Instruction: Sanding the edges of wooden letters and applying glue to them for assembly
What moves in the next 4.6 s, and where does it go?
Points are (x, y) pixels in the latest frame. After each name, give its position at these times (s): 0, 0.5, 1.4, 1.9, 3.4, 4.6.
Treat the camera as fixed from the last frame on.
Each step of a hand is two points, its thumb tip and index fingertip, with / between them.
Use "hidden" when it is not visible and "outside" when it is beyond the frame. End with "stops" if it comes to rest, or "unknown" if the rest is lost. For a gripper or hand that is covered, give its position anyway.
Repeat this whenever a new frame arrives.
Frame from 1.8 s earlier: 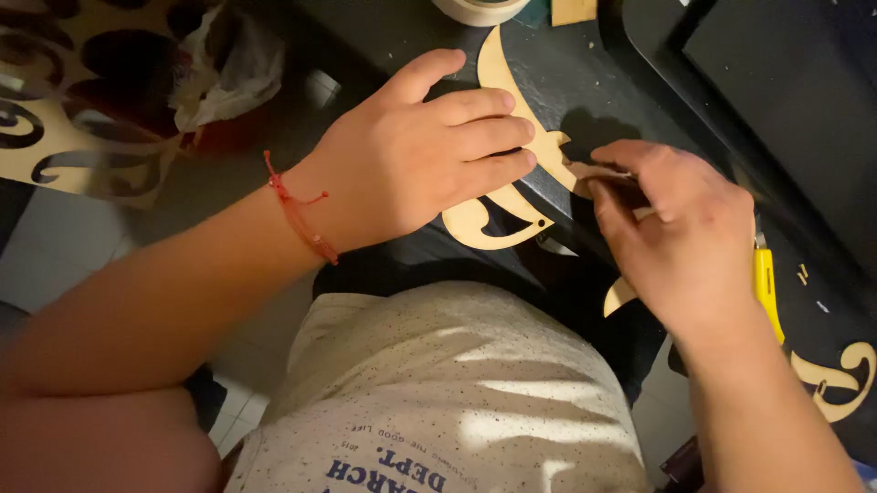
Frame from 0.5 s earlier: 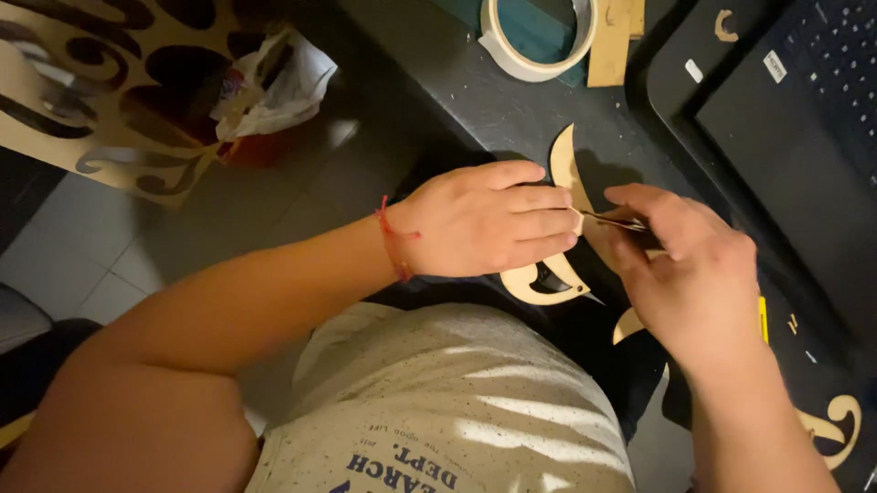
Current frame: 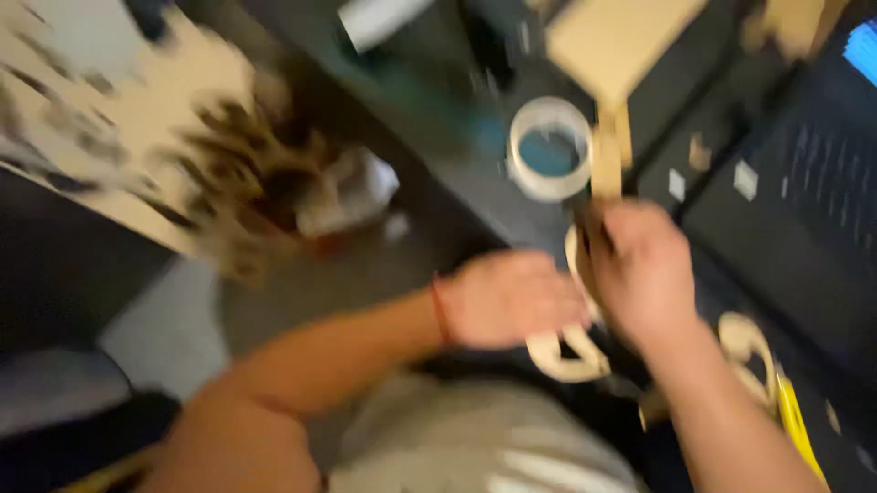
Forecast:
wooden script letter H: (575, 315) (584, 310) (588, 274) (587, 274) (580, 271) (590, 275)
folded brown sandpaper: (595, 230) (608, 260) (614, 272) (615, 266) (615, 271) (601, 308)
left hand: (567, 324)/(592, 312) (552, 291)/(589, 310) (573, 340)/(587, 315) (553, 298)/(577, 278) (545, 290)/(569, 275) (569, 338)/(571, 278)
right hand: (589, 227)/(585, 213) (603, 272)/(597, 247) (607, 277)/(601, 267) (613, 275)/(601, 266) (610, 276)/(599, 262) (603, 321)/(586, 313)

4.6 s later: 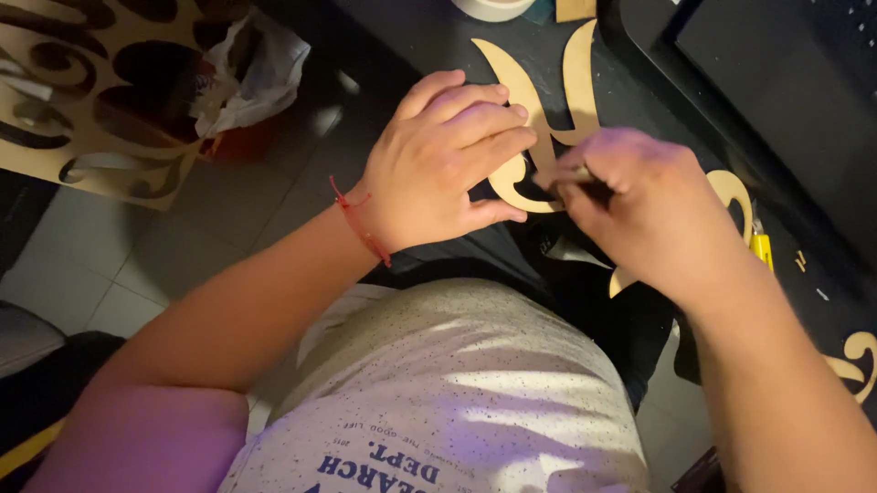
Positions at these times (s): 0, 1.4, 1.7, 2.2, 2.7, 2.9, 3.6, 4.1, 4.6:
wooden script letter H: (551, 134) (545, 133) (533, 122) (524, 109) (564, 152) (560, 154) (745, 309) (763, 340) (864, 410)
wooden script letter K: (699, 240) (699, 240) (699, 240) (699, 240) (699, 240) (699, 240) (699, 240) (699, 240) (704, 261)
folded brown sandpaper: (565, 177) (548, 192) (541, 165) (540, 162) (801, 355) (731, 404) (676, 483) (757, 472) outside
left hand: (528, 221)/(526, 141) (507, 203)/(505, 141) (502, 207)/(504, 142) (497, 207)/(499, 141) (507, 169)/(499, 168) (484, 150)/(524, 139) (802, 256)/(852, 211) outside (627, 285)/(701, 227)
right hand: (568, 193)/(547, 185) (560, 202)/(559, 208) (556, 178)/(541, 174) (546, 180)/(514, 171) (820, 353)/(768, 392) (736, 402)/(760, 390) (705, 439)/(674, 411) (828, 427)/(790, 420) outside

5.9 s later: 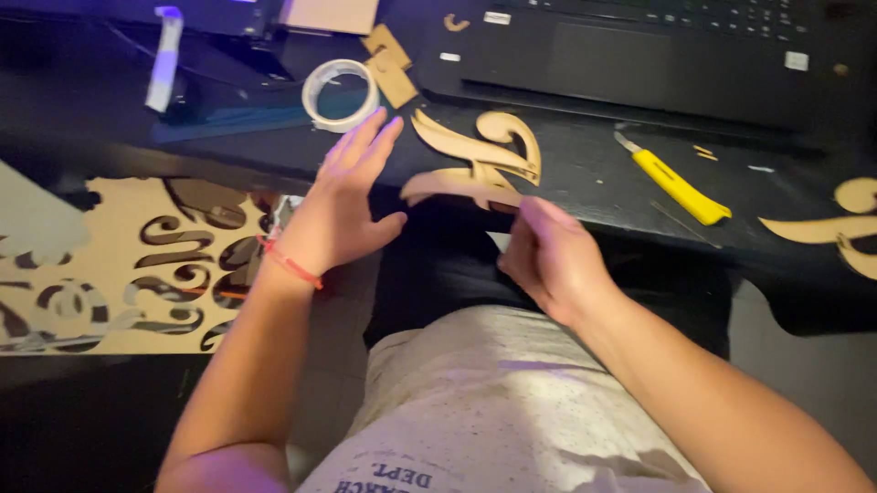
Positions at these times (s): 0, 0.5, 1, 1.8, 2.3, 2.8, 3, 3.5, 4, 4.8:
wooden script letter H: (480, 164) (486, 164) (514, 158) stops
wooden script letter P: (839, 227) (839, 227) (839, 227) outside outside (871, 245) (872, 248) outside outside (851, 233)
folded brown sandpaper: (521, 253) (705, 379) (796, 419) (853, 370) (876, 351) (868, 346) (876, 341) outside (868, 351) outside
left hand: (404, 223)/(401, 121) (439, 192)/(442, 164) (691, 262)/(713, 251) (852, 287)/outside (836, 231)/outside (848, 274)/(862, 253) (866, 256)/(869, 252) outside (849, 209)/(869, 194) (792, 210)/(797, 225)
right hand: (525, 205)/(514, 208) (686, 309)/(654, 294) (834, 367)/(790, 351) outside outside/(876, 305) outside/(875, 302) outside/(872, 307) outside outside/(849, 298) outside

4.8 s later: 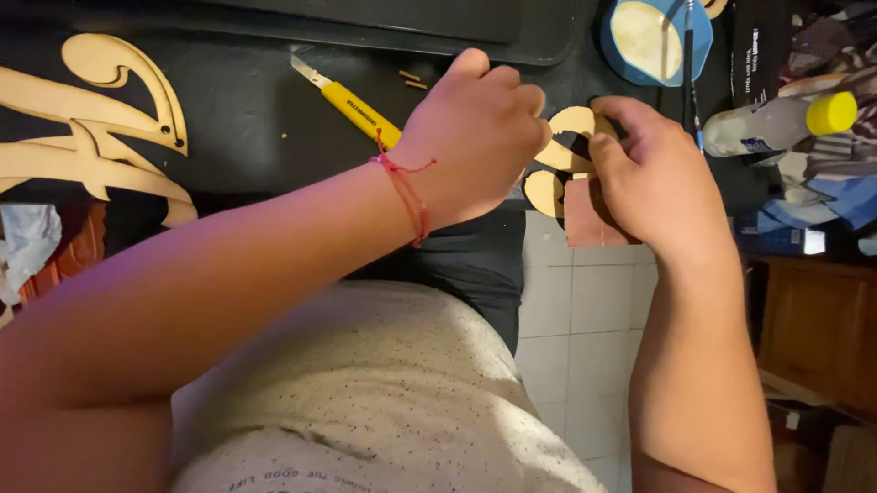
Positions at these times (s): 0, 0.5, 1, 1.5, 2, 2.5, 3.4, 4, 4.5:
folded brown sandpaper: (592, 214) (587, 203) (599, 212) (590, 274) (287, 139) (298, 126) stops
black glue tube: (758, 55) (758, 55) (758, 55) hidden hidden hidden hidden (457, 352) (354, 318)
small black glue cap: hidden hidden hidden hidden hidden hidden hidden (507, 384) (417, 345)
left hand: (505, 142)/(510, 160) (519, 138)/(520, 152) (506, 141)/(509, 163) (372, 68)/(389, 32) (207, 200)/(195, 161) (125, 209)/(140, 187) (198, 270)/(198, 247) (435, 426)/(470, 363) (383, 385)/(345, 345)
right hand: (605, 138)/(587, 117) (601, 131)/(585, 110) (617, 135)/(609, 93) (639, 204)/(608, 194) (271, 86)/(283, 63) (555, 198)/(555, 183) (741, 142)/(771, 125) (482, 402)/(490, 357) (420, 338)/(431, 344)

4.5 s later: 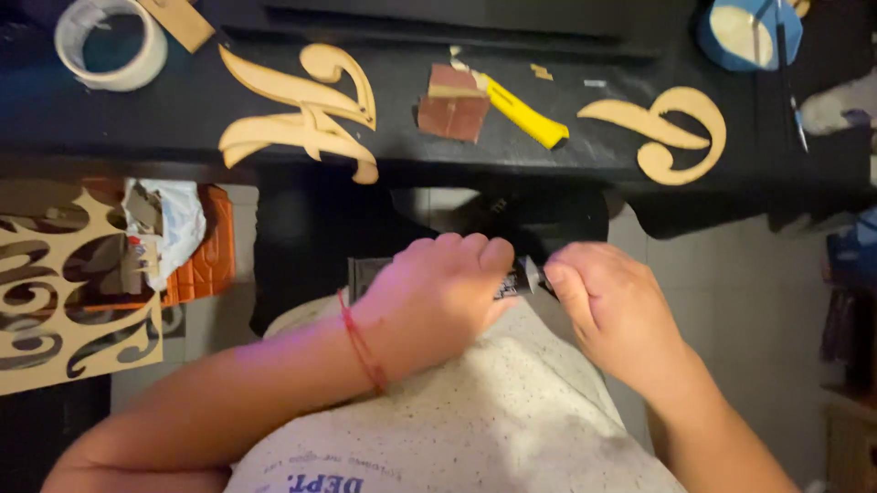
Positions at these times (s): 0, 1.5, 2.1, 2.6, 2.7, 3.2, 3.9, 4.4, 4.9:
black glue tube: (473, 278) (665, 256) (691, 241) (672, 249) (669, 245) (661, 245) (507, 254) (448, 239) (420, 236)
small black glue cap: (548, 279) (727, 258) (806, 253) (778, 250) (782, 254) (846, 254) hidden hidden hidden
left hand: (517, 314)/(489, 275) (676, 286)/(611, 290) (714, 262)/(641, 275) (708, 288)/(632, 265) (700, 283)/(627, 259) (690, 279)/(622, 259) (512, 286)/(507, 261) (473, 272)/(469, 242) (450, 267)/(446, 234)
right hand: (556, 267)/(557, 283) (739, 260)/(727, 256) (800, 263)/(840, 253) (805, 245)/(773, 241) (813, 247)/(772, 246) (872, 264)/(835, 247) (842, 160)/(852, 153) (855, 174)/outside (500, 153)/(499, 138)

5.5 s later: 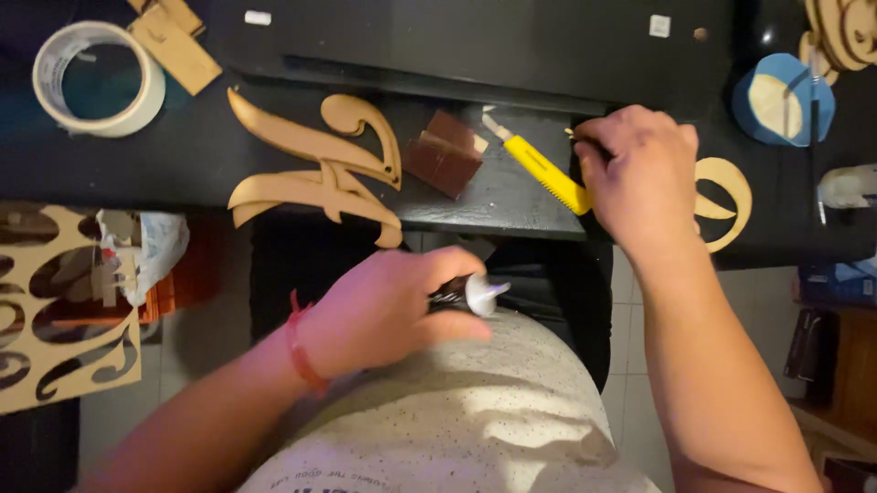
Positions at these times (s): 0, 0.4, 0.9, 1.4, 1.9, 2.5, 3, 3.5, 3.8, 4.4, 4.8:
black glue tube: (459, 294) (496, 282) (489, 272) (390, 309) (447, 304) (531, 317) (616, 308) (550, 284) (497, 282) (548, 274) (588, 297)
tiny wooden sliver: (575, 133) (580, 139) (590, 150) (599, 151) (599, 151) (599, 151) (599, 151) (599, 151) (597, 152) (651, 221) (671, 273)
left hand: (489, 333)/(478, 288) (527, 324)/(478, 284) (523, 311)/(506, 255) (422, 341)/(414, 299) (471, 348)/(420, 309) (545, 341)/(546, 319) (630, 326)/(611, 316) (571, 294)/(561, 297) (514, 287)/(512, 284) (560, 291)/(521, 291) (601, 315)/(575, 314)
right hand: (583, 147)/(575, 133) (589, 145)/(587, 137) (602, 159)/(597, 153) (663, 208)/(634, 203) (620, 336)/(587, 342) (686, 381)/(659, 383) (655, 350)/(649, 319) (647, 199)/(637, 177) (614, 159)/(609, 137) (660, 219)/(661, 215) (670, 283)/(689, 268)

